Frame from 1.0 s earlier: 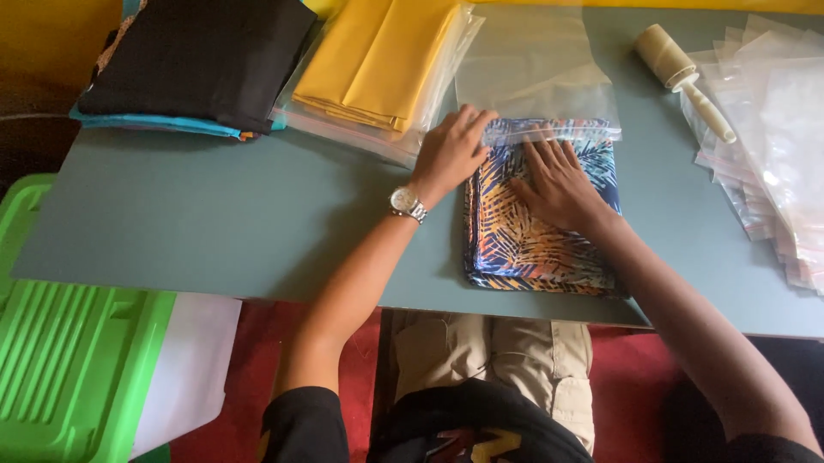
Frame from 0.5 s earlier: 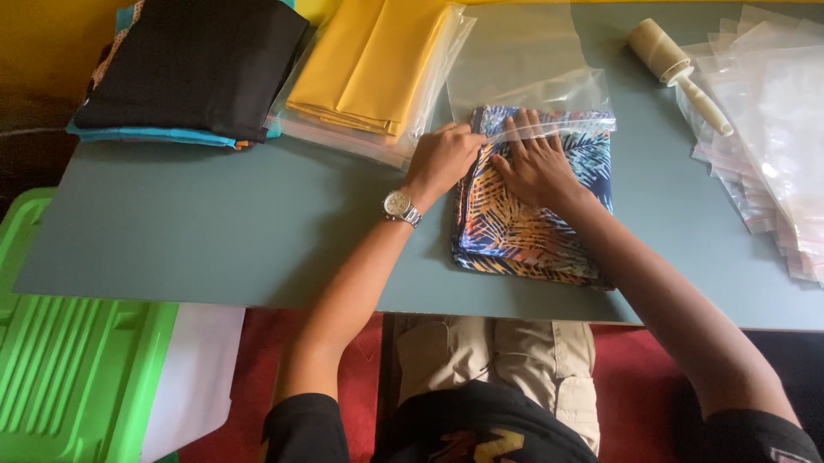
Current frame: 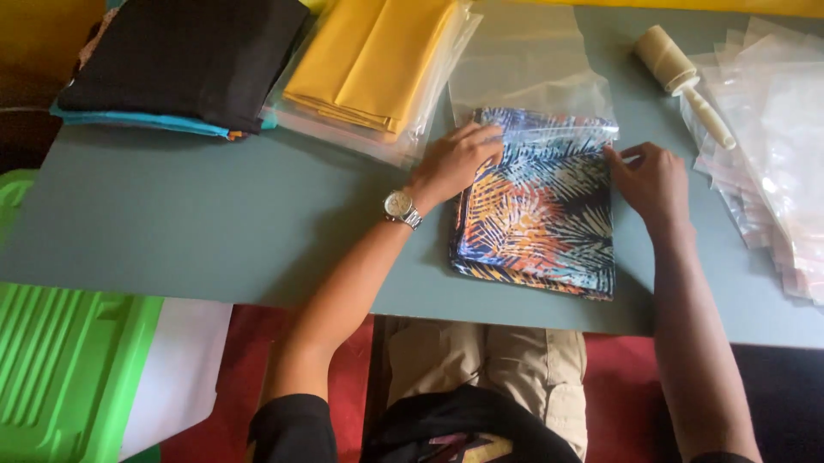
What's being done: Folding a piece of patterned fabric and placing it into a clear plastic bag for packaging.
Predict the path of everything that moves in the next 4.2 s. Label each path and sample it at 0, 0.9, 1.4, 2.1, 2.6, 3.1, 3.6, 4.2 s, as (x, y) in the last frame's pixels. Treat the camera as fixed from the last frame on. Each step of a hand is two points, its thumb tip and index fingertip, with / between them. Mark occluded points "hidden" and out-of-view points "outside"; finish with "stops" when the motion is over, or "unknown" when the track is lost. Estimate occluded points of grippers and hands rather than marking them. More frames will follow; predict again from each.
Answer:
folded leaf-patterned fabric: (537, 202) (546, 203) (546, 204) (546, 206) (548, 205) (550, 200) (550, 190) (546, 176)
clear plastic zip bag: (528, 72) (547, 74) (542, 80) (545, 88) (546, 92) (552, 93) (553, 93) (548, 84)
left hand: (473, 150)/(487, 164) (491, 151)/(508, 155) (490, 155)/(501, 158) (501, 179)/(503, 152) (485, 173)/(485, 161) (486, 164)/(497, 158) (492, 160)/(502, 159) (488, 156)/(497, 153)
right hand: (606, 149)/(619, 160) (607, 152)/(626, 145) (609, 155)/(629, 115) (598, 173)/(606, 149) (602, 177)/(608, 149) (476, 305)/(462, 225) (483, 247)/(478, 189) (548, 251)/(556, 183)

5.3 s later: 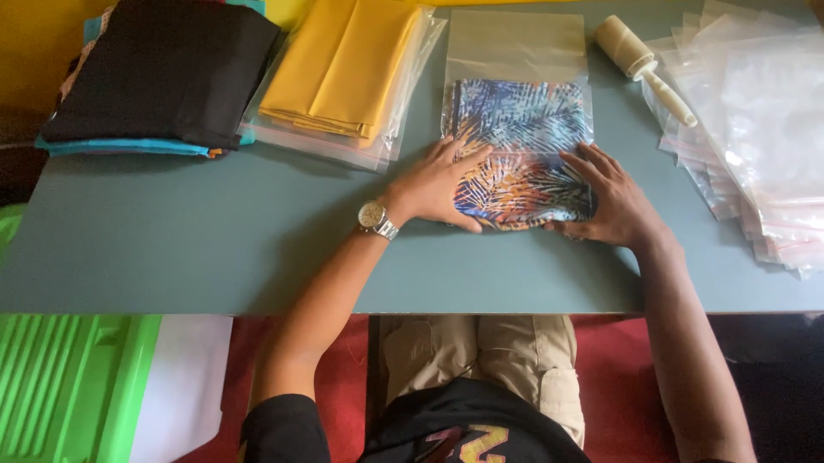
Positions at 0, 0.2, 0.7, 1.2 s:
folded leaf-patterned fabric: (523, 154) (523, 143) (524, 133) (525, 143)
left hand: (479, 239)/(493, 146) (480, 208)/(493, 143) (499, 192)/(500, 151) (462, 165)/(469, 164)
right hand: (551, 233)/(560, 150) (556, 217)/(570, 149) (571, 181)/(578, 151) (538, 213)/(540, 185)

